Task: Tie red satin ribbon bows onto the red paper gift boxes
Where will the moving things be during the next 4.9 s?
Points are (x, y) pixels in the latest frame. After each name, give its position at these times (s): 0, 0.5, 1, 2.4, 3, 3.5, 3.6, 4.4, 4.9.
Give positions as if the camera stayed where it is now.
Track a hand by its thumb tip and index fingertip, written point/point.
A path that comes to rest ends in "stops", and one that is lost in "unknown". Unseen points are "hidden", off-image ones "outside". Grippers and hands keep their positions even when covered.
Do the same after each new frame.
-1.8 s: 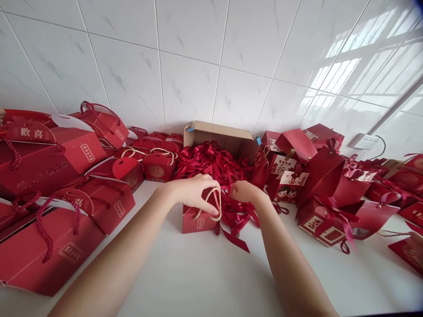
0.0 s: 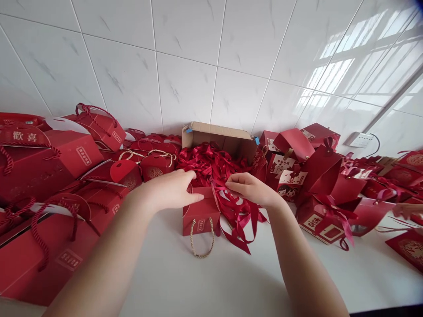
small red gift box with gold rope handles: (201, 213) (203, 214) (204, 216) (211, 208) (206, 207) (204, 214) (204, 217) (204, 219) (210, 222)
red satin ribbon: (237, 199) (235, 198) (229, 194) (275, 170) (298, 193) (219, 199) stops
right hand: (225, 184)/(234, 193) (230, 194)/(245, 198) (229, 196)/(245, 199) (276, 150)/(272, 159) (341, 137)/(332, 149) (216, 191)/(221, 201) (213, 193)/(218, 203) (211, 196)/(216, 203) (209, 195)/(210, 202)

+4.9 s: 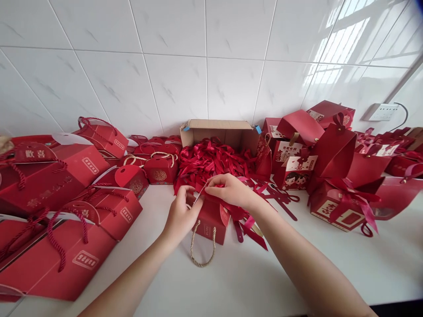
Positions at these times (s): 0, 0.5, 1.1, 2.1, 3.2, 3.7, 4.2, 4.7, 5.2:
red satin ribbon: (218, 195) (222, 198) (220, 195) (222, 196) (219, 202) (219, 199) (217, 196) (216, 185) (215, 184)
left hand: (205, 197)/(197, 193) (198, 189)/(197, 201) (192, 188)/(193, 190) (199, 198)/(185, 207) (194, 198)/(172, 201) (193, 200)/(178, 210) (162, 164)/(155, 185) (169, 116)/(191, 132) (195, 140)/(204, 134)
right hand: (208, 191)/(210, 198) (206, 192)/(206, 197) (239, 207)/(252, 203) (253, 193)/(267, 200) (253, 204)/(261, 207) (252, 205)/(263, 207) unknown

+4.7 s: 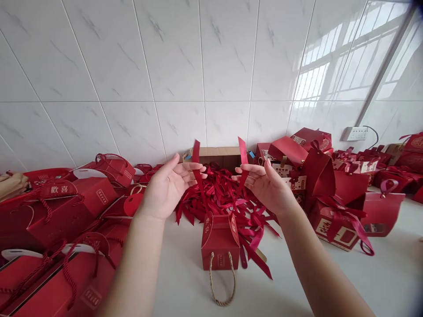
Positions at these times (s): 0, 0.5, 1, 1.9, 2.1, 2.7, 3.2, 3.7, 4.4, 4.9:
small red gift box with gold rope handles: (220, 243) (220, 243) (220, 243) (220, 243) (220, 243) (220, 243) (219, 255) (221, 255) (220, 250) (219, 250)
red satin ribbon: (220, 209) (219, 208) (221, 208) (216, 210) (216, 210) (217, 211) (214, 217) (216, 217) (216, 185) (224, 191)
left hand: (183, 157)/(199, 167) (202, 173)/(209, 167) (205, 174)/(202, 169) (198, 165)/(195, 164) (198, 165)/(194, 166) (198, 164)/(191, 170) (197, 164)/(190, 167) (197, 166)/(189, 166) (213, 176)/(207, 173) (230, 192)/(223, 187)
right hand: (264, 161)/(240, 168) (248, 173)/(236, 168) (247, 174)/(236, 169) (246, 175)/(234, 170) (246, 176)/(234, 170) (245, 178)/(233, 171) (248, 177)/(236, 171) (248, 177)/(236, 172) (236, 185)/(230, 169) (230, 197)/(223, 196)

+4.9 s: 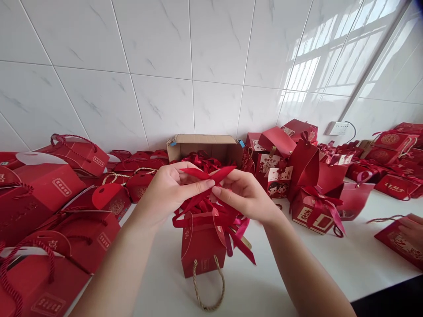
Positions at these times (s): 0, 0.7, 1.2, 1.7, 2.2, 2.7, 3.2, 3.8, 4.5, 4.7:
small red gift box with gold rope handles: (203, 245) (201, 246) (201, 246) (202, 247) (201, 254) (202, 259) (203, 253) (205, 246) (201, 259) (200, 260)
red satin ribbon: (210, 182) (207, 183) (202, 196) (201, 196) (199, 194) (203, 201) (203, 221) (205, 226) stops
left hand: (217, 184)/(209, 178) (214, 185)/(202, 185) (202, 192)/(206, 182) (203, 188)/(203, 181) (196, 181)/(201, 179) (159, 205)/(169, 193) (136, 228)/(137, 231) (137, 254)/(133, 261) (196, 229)/(195, 216) (197, 230)/(195, 218)
right hand: (216, 189)/(209, 188) (213, 182)/(203, 182) (212, 187)/(204, 191) (216, 189)/(203, 193) (216, 194)/(204, 192) (247, 192)/(238, 187) (261, 214)/(260, 223) (271, 228)/(270, 234) (208, 250)/(204, 211) (209, 249)/(205, 213)

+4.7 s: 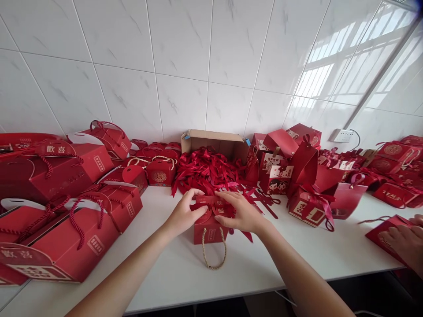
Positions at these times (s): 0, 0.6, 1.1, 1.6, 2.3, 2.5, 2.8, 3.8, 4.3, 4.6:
red satin ribbon: (211, 202) (211, 207) (213, 209) (213, 211) (226, 201) (226, 200) (224, 201) (213, 207) stops
left hand: (206, 205)/(205, 196) (207, 208)/(203, 213) (207, 208)/(191, 216) (204, 210)/(192, 223) (227, 202)/(226, 204) (216, 198)/(217, 199) (215, 199)/(221, 198) (205, 203)/(200, 201) (207, 211)/(197, 222) (204, 209)/(190, 221)
right hand: (216, 219)/(214, 193) (225, 204)/(234, 216) (230, 207)/(242, 214) (241, 203)/(241, 210) (243, 200)/(238, 202) (243, 213)/(240, 217) (232, 203)/(229, 207) (217, 206)/(217, 209) (218, 210)/(217, 214) (216, 209)/(217, 215)

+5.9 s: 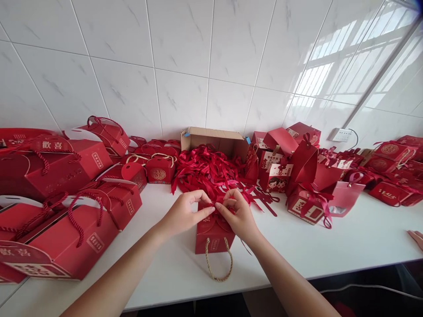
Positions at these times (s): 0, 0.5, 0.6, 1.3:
right hand: (216, 203)/(224, 203) (216, 212)/(213, 209) (217, 212)/(214, 211) (217, 205)/(215, 216)

